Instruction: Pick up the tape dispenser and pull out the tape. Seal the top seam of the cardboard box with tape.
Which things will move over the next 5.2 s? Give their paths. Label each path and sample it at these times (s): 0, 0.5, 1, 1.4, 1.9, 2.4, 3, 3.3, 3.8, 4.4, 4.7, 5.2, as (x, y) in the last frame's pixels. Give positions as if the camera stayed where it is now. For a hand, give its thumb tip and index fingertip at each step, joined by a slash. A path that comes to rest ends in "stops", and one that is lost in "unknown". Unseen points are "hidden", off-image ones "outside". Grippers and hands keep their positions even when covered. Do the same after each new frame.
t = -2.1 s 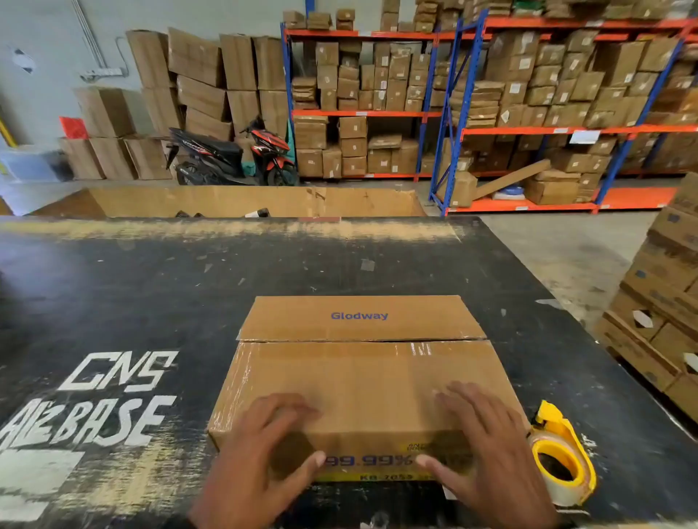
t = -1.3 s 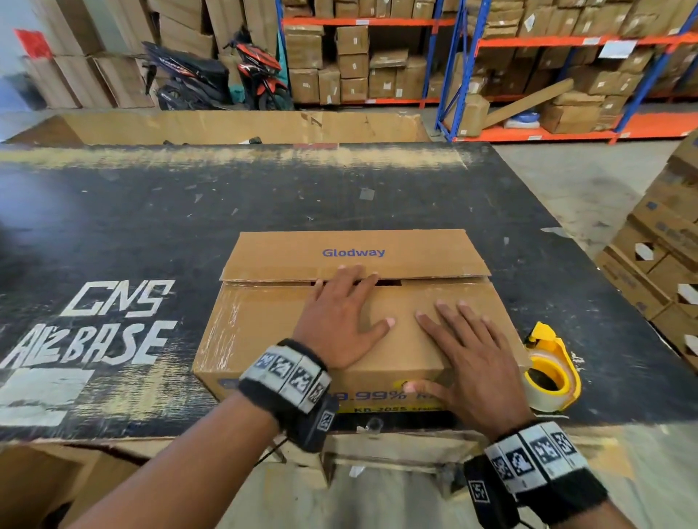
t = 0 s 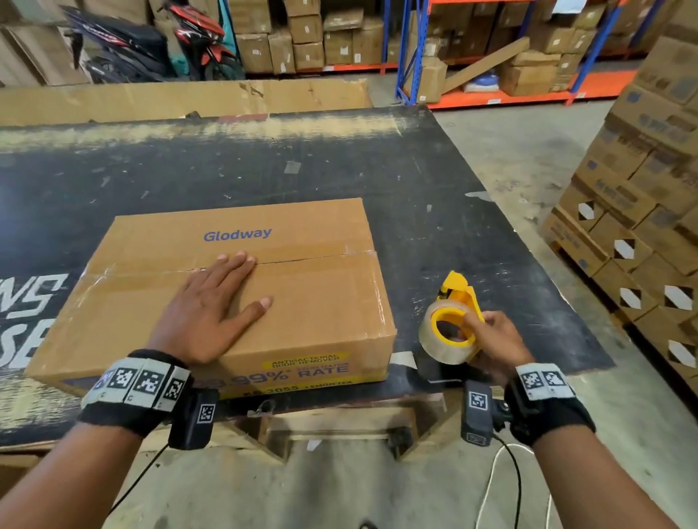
brown Glodway cardboard box: (224, 294) (220, 296) (187, 292) (127, 291) (92, 288) (92, 288) (109, 285) (149, 286) (231, 289) (263, 293) stops
yellow tape dispenser: (452, 321) (309, 204) (272, 219) (61, 223) (56, 227) (69, 242) (86, 245) (99, 243) (269, 227) (300, 229) (463, 223) (450, 275)
left hand: (265, 300)/(253, 258) (264, 297)/(252, 255) (117, 304)/(108, 265) (83, 305)/(98, 269) (62, 235)/(78, 219) (39, 278)/(41, 265) (88, 301)/(93, 253) (99, 309)/(102, 260) (125, 306)/(121, 251) (266, 303)/(250, 252) (266, 299)/(252, 251) (268, 295)/(253, 253)
right hand: (457, 316)/(463, 327) (304, 218)/(316, 184) (279, 235)/(287, 198) (98, 242)/(106, 203) (84, 245)/(100, 207) (85, 257)/(94, 215) (106, 260)/(98, 218) (127, 258)/(98, 222) (280, 245)/(243, 211) (294, 243)/(257, 218) (464, 243)/(425, 208) (437, 287)/(411, 275)

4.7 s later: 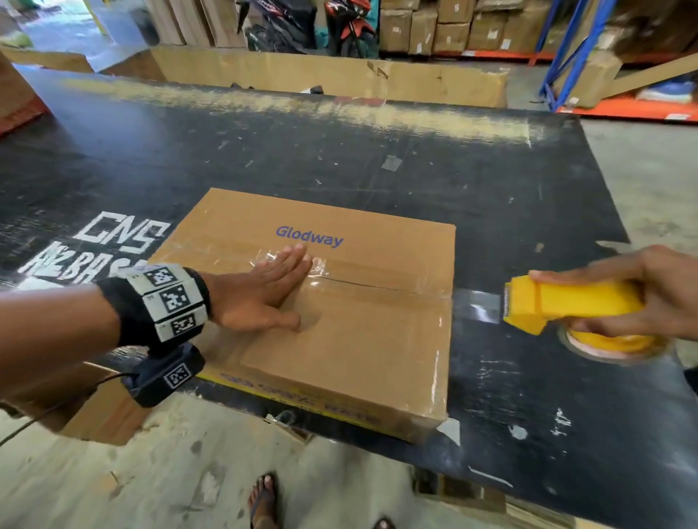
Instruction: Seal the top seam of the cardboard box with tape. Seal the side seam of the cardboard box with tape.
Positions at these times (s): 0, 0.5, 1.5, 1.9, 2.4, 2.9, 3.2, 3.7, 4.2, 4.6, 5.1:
brown Glodway cardboard box: (305, 305) (306, 304) (281, 301) (281, 301) (281, 301) (277, 282) (273, 311) (273, 294) (250, 306) (246, 319) (246, 319)
yellow tape dispenser: (583, 312) (537, 359) (596, 366) (460, 335) (414, 283) (413, 288) (399, 358) outside outside outside outside
left hand: (304, 324)/(312, 258) (307, 321)/(312, 260) (525, 270)/(552, 257) (436, 187)/(455, 185) (430, 216)/(450, 217) (417, 258)/(457, 252) (421, 309)/(464, 306) (419, 281)/(459, 255) (426, 340)/(479, 315) (452, 465)/(497, 448) (329, 377)/(371, 370)
right hand: (575, 335)/(531, 272) (515, 368)/(486, 337) (562, 377)/(643, 303) (410, 345)/(513, 259) (386, 275)/(456, 236) (385, 283)/(455, 245) (377, 336)/(452, 305) outside/(438, 491) outside/(398, 522) outside outside

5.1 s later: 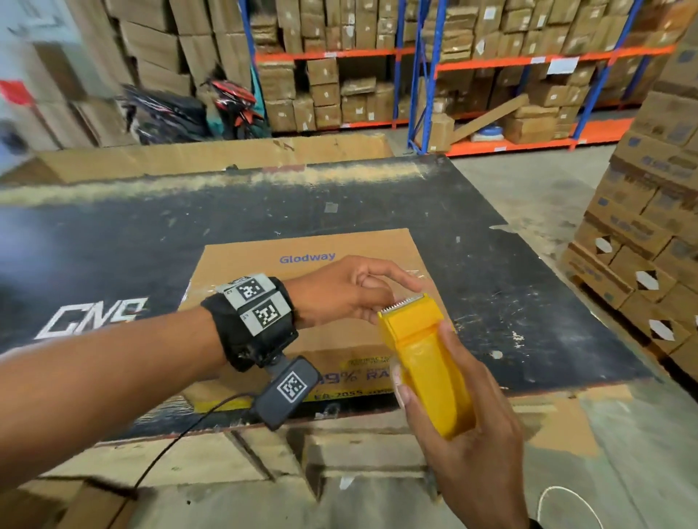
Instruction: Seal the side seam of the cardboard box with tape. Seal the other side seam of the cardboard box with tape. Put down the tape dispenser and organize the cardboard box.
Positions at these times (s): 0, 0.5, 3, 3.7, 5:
brown Glodway cardboard box: (305, 322) (305, 322) (332, 305) (304, 306) (323, 307)
yellow tape dispenser: (429, 363) (222, 310) (109, 421) (175, 442) (494, 338)
left hand: (394, 301)/(414, 293) (253, 267)/(283, 252) (197, 269)/(226, 254) (182, 377)/(221, 333) (445, 342)/(455, 300)
right hand: (403, 400)/(446, 330) (240, 349)/(275, 275) (95, 424)/(150, 377) (176, 435)/(216, 398) (498, 326)/(498, 317)

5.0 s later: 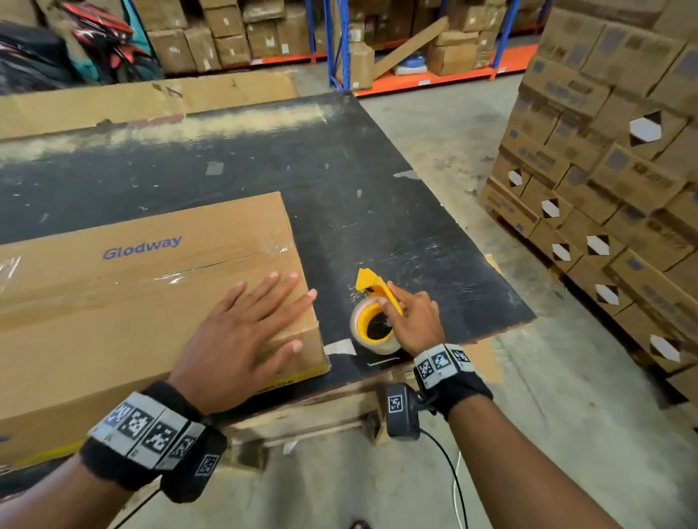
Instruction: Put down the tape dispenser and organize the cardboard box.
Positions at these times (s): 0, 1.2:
brown Glodway cardboard box: (153, 316) (110, 333)
yellow tape dispenser: (376, 313) (324, 328)
left hand: (299, 341)/(310, 287) outside
right hand: (383, 297)/(389, 283) (228, 312)/(254, 281)

